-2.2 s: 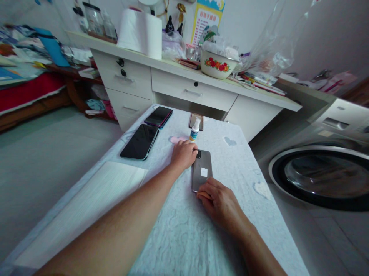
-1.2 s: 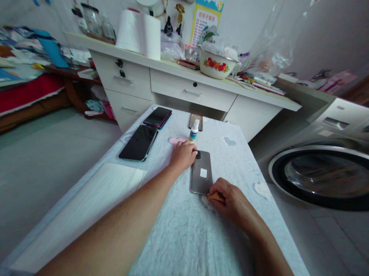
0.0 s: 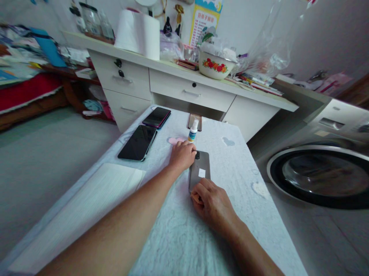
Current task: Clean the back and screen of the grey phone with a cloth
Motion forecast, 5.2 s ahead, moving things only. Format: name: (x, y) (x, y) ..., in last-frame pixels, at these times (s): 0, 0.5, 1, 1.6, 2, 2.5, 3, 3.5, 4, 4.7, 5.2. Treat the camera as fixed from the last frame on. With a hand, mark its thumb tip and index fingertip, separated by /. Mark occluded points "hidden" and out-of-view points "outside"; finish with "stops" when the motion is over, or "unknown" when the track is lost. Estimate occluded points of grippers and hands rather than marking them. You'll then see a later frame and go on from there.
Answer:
small orange cloth: (196, 198) (213, 196) (217, 192) (212, 172) (212, 164) (214, 181) (214, 167) (215, 169) (214, 167) (214, 163) (217, 177)
right hand: (200, 197)/(196, 200) (214, 197)/(212, 199) (218, 194)/(214, 195) (211, 172)/(209, 175) (210, 164)/(207, 164) (211, 184)/(211, 185) (213, 167)/(210, 168) (214, 169)/(213, 173) (213, 167)/(212, 169) (212, 162)/(211, 165) (217, 180)/(215, 183)

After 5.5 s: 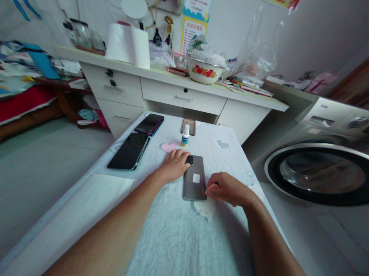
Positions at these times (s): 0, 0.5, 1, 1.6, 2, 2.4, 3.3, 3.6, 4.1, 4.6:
small orange cloth: (210, 189) (211, 197) (210, 193) (199, 198) (200, 179) (206, 179) (205, 174) (203, 168) (193, 166) (203, 166)
right hand: (211, 193)/(211, 197) (214, 204)/(214, 209) (213, 199)/(208, 198) (203, 200)/(198, 203) (200, 179)/(197, 184) (205, 180)/(202, 182) (203, 176)/(200, 177) (201, 169)/(199, 171) (191, 166)/(190, 169) (201, 166)/(199, 169)

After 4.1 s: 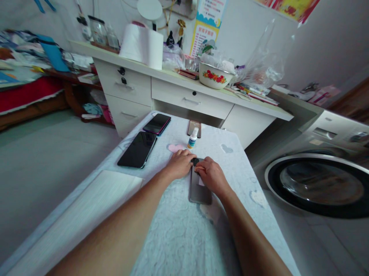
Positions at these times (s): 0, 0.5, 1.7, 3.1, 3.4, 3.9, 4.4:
small orange cloth: (199, 169) (208, 169) (206, 170) (199, 168) (197, 168) (195, 168) (195, 176)
right hand: (197, 168)/(195, 171) (206, 169)/(204, 172) (204, 171)/(201, 173) (199, 168)/(196, 170) (197, 168)/(193, 170) (195, 167)/(190, 169) (195, 175)/(190, 180)

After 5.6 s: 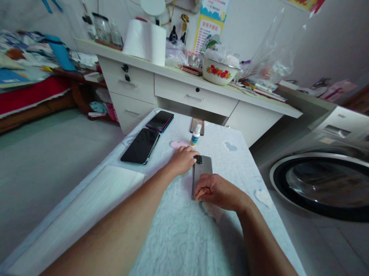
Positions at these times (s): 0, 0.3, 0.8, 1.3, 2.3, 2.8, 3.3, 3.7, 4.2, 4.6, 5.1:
small orange cloth: (201, 194) (198, 182) (200, 196) (203, 181) (209, 183) (206, 195) (209, 180) (214, 196) (210, 181) (207, 172) (205, 170)
right hand: (199, 199)/(196, 202) (198, 183)/(195, 186) (200, 199)/(195, 205) (203, 181)/(199, 184) (207, 185)/(205, 186) (205, 199)/(202, 203) (209, 181)/(205, 183) (214, 201)/(211, 203) (210, 183)/(205, 185) (206, 172)/(203, 174) (204, 170)/(201, 173)

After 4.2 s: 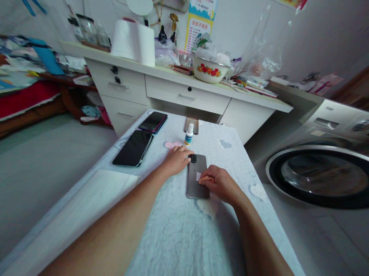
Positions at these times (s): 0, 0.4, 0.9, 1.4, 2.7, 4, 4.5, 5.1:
small orange cloth: (205, 179) (202, 170) (200, 169) (203, 185) (209, 164) (208, 156) (205, 154) (194, 153)
right hand: (204, 181)/(200, 183) (200, 171)/(197, 172) (198, 169)/(195, 172) (201, 189)/(198, 191) (207, 165)/(204, 165) (207, 156)/(205, 159) (205, 153)/(202, 156) (195, 152)/(191, 154)

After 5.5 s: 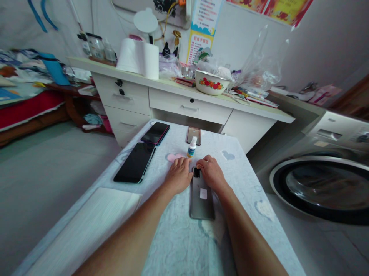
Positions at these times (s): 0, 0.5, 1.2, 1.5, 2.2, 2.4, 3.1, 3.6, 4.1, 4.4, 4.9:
small orange cloth: (198, 166) (194, 165) (202, 168) (204, 174) (202, 167) (199, 166) (204, 166) (197, 166) (200, 165) (208, 166) (202, 166)
right hand: (200, 165)/(197, 166) (195, 166)/(192, 166) (201, 167)/(199, 168) (204, 174)/(201, 176) (203, 166)/(200, 168) (200, 164)/(196, 167) (203, 164)/(201, 169) (196, 164)/(194, 168) (199, 165)/(197, 168) (207, 167)/(204, 170) (201, 165)/(199, 168)

